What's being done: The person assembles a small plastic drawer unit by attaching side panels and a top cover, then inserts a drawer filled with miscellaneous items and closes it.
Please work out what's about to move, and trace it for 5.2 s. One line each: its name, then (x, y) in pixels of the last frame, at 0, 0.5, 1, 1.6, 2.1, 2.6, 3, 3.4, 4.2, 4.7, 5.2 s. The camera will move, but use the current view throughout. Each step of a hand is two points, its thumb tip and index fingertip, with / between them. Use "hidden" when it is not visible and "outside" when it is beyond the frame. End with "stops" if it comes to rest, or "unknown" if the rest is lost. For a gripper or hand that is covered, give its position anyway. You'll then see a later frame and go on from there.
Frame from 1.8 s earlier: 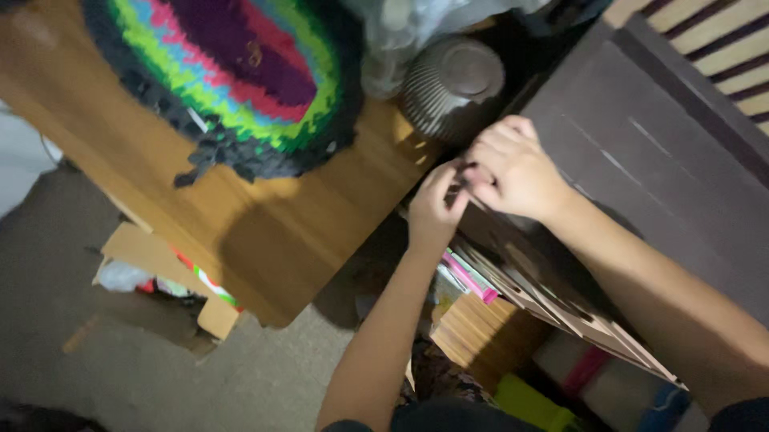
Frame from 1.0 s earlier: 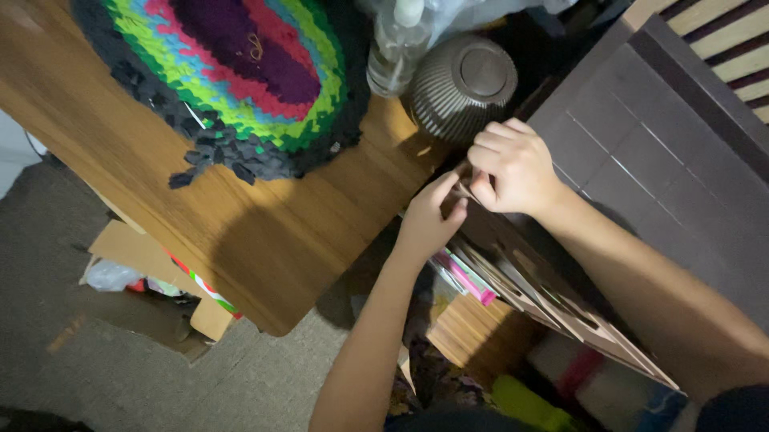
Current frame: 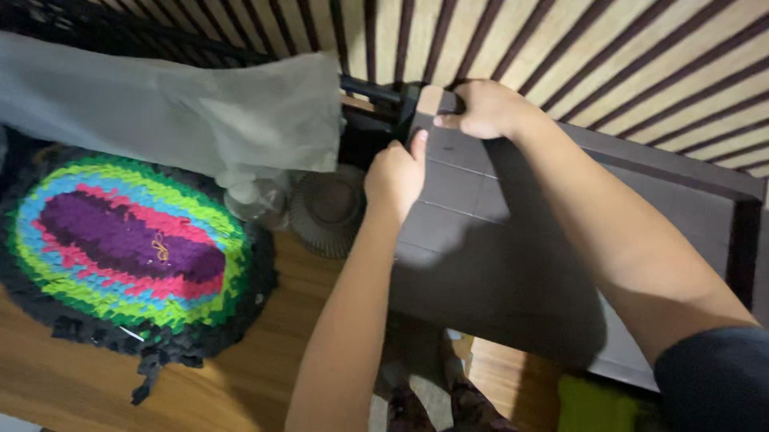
dark brown plastic drawer unit with tray top: (565, 246) (572, 250) (587, 265) (576, 264) (554, 261) (473, 274) (488, 265) (501, 257) (490, 261) (495, 260) (465, 249)
left hand: (425, 138)/(405, 163) (436, 144)/(405, 163) (459, 174)/(425, 172) (457, 180)/(422, 168) (432, 155)/(397, 131) (623, 218)/(614, 188) (591, 200)/(579, 168) (581, 204)/(570, 177) (543, 192)/(535, 164) (593, 211)/(606, 188) (605, 213)/(624, 184)
right hand: (439, 126)/(457, 107) (445, 117)/(465, 100) (473, 141)/(486, 119) (467, 144)/(479, 119) (698, 180)/(716, 163) (620, 250)/(647, 235) (604, 234)/(628, 226) (595, 251)/(622, 231) (550, 250)/(575, 227) (568, 245)/(596, 221) (581, 245)/(601, 225)

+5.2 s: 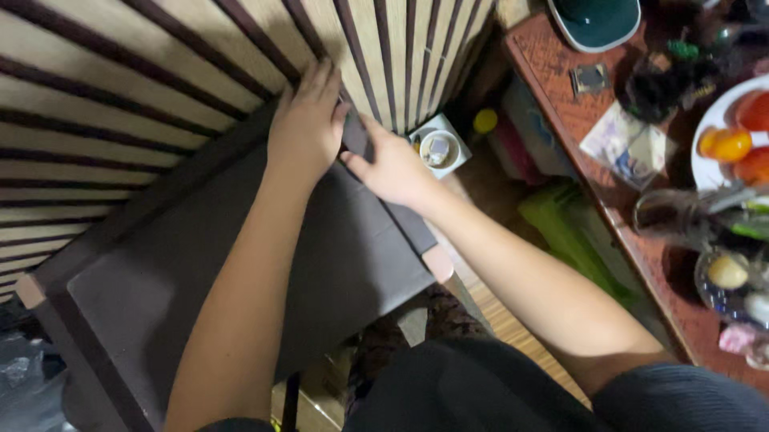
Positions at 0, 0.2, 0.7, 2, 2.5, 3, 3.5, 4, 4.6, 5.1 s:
dark brown plastic drawer unit with tray top: (234, 270) (228, 251) (248, 191) (235, 198) (227, 203) (221, 214) (218, 203) (232, 219) (227, 292) (212, 303)
left hand: (346, 107)/(334, 65) (388, 150)/(375, 106) (445, 268)/(443, 236) (471, 239)/(448, 196) (461, 240)/(444, 194) (458, 244)/(449, 204) (403, 282)/(405, 260) (293, 322)/(258, 302) (227, 364)/(198, 360) (232, 365)/(200, 361)
right hand: (348, 160)/(360, 118) (399, 180)/(410, 146) (440, 146)/(462, 145) (427, 144)/(455, 140) (416, 146)/(448, 141) (413, 153)/(444, 136) (416, 146)/(447, 135) (396, 163)/(426, 114) (177, 404)/(154, 405) (188, 392)/(159, 400)

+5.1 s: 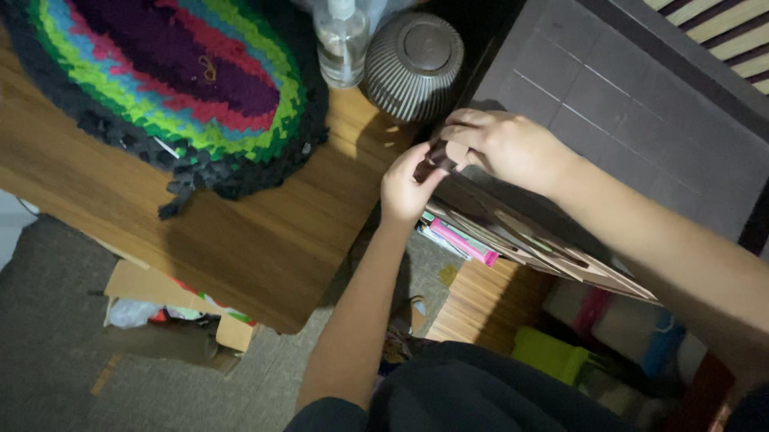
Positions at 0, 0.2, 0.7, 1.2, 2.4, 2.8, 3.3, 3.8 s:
dark brown plastic drawer unit with tray top: (625, 138) (630, 130) (645, 195) (644, 195) (658, 236) (628, 234) (604, 245) (600, 246)
left hand: (444, 176)/(427, 145) (438, 179)/(426, 142) (525, 69)/(499, 62) (541, 78)/(499, 103) (553, 91)/(503, 90) (535, 84)/(499, 104) (534, 107)/(491, 93) (526, 107)/(491, 97)
right hand: (468, 157)/(445, 135) (471, 161)/(445, 133) outside (557, 8)/(557, 27) (578, 38)/(578, 49) (551, 38)/(546, 60) (518, 66)/(525, 71) (574, 78)/(553, 95)

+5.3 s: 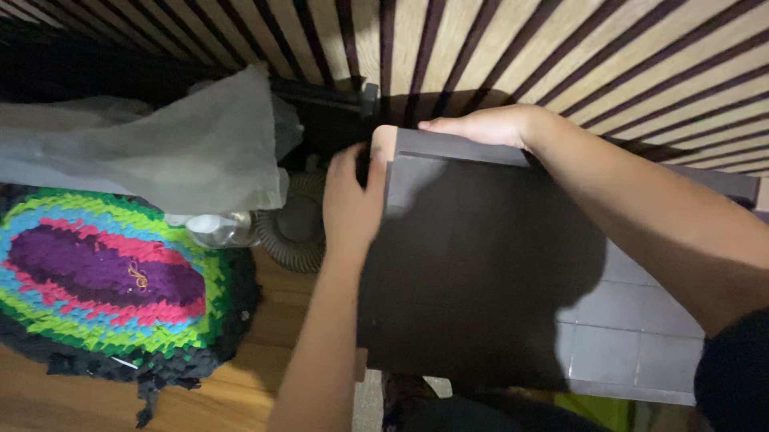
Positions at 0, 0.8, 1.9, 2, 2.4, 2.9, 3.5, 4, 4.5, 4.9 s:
dark brown plastic drawer unit with tray top: (547, 270) (553, 258) (504, 150) stops
beige plastic drawer filled with items: hidden hidden (503, 250) (490, 238) (488, 277) (494, 323) (468, 275) (532, 352) (465, 353) (171, 276)
left hand: (377, 154)/(361, 147) (382, 155)/(369, 168) (414, 217)/(424, 216) (412, 215)/(423, 209) (416, 273)/(428, 270) (340, 232)/(313, 226) (322, 235)/(316, 235) (361, 297)/(359, 288) (269, 295)/(268, 286) (14, 306)/(9, 297)
right hand: (425, 127)/(429, 150) (504, 138)/(492, 121) (507, 235)/(497, 232) (498, 223)/(487, 221) (495, 279)/(481, 276) (634, 264)/(641, 265) (597, 263)/(604, 265) (663, 361)/(670, 353) (672, 307)/(665, 302) (377, 227)/(381, 214)

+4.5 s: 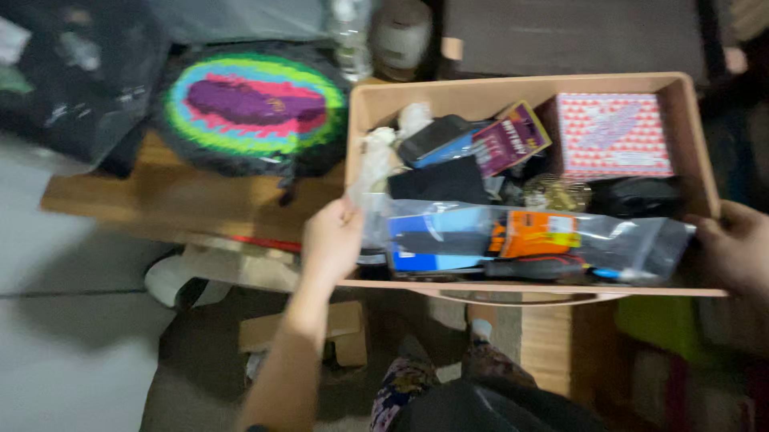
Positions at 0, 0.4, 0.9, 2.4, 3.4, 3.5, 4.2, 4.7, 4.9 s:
dark brown plastic drawer unit with tray top: (583, 30) (583, 30) (583, 30) (524, 111) (515, 106) (512, 101) (511, 107) (507, 113) (522, 124)
beige plastic drawer filled with items: (523, 192) (291, 194) (236, 210) (160, 224) stops
left hand: (359, 210)/(355, 211) (161, 244)/(153, 244) (91, 263)/(61, 260) (391, 208)/(389, 188) (379, 133)/(378, 163) (381, 134)/(377, 162) (373, 143)/(378, 165) (358, 163)/(363, 172) (381, 148)/(356, 140)
right hand: (696, 218)/(690, 219) (433, 174)/(434, 168) (401, 175)/(407, 187) (400, 221)/(397, 218) (386, 47)/(390, 49) (384, 44)/(384, 48) (395, 34)/(395, 38) (413, 37)/(420, 45) (439, 18)/(444, 33)

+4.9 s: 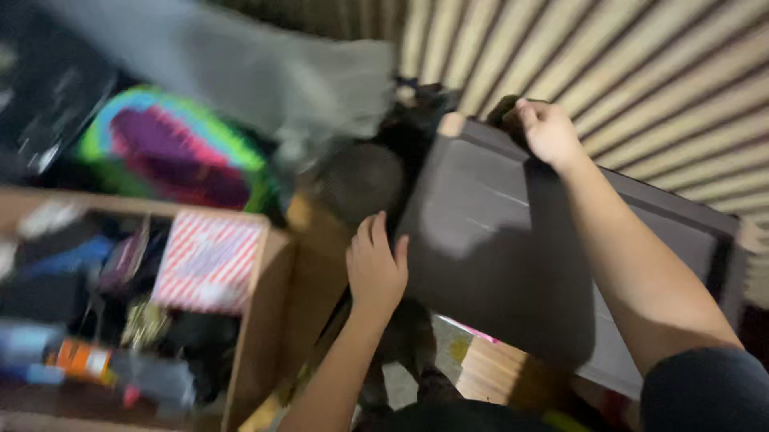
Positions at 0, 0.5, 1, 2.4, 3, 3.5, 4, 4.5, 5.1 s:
dark brown plastic drawer unit with tray top: (565, 252) (494, 290) (513, 293) (596, 228) (588, 246) (587, 262) (600, 237) (626, 245) (635, 243)
left hand: (405, 236)/(382, 215) (643, 251)/(630, 207) (634, 265)/(634, 218) (418, 215)/(427, 203) (403, 249)/(410, 234) (405, 302)/(396, 292) (413, 287)/(398, 274) (425, 282)/(411, 266) (592, 340)/(599, 327)
right hand: (521, 105)/(520, 119) (710, 212)/(703, 219) (747, 255)/(731, 257) (747, 284)/(768, 297) (442, 309)/(442, 299) (398, 296)/(414, 288) (408, 296)/(416, 293) (414, 292)/(418, 284) (739, 387)/(725, 388)

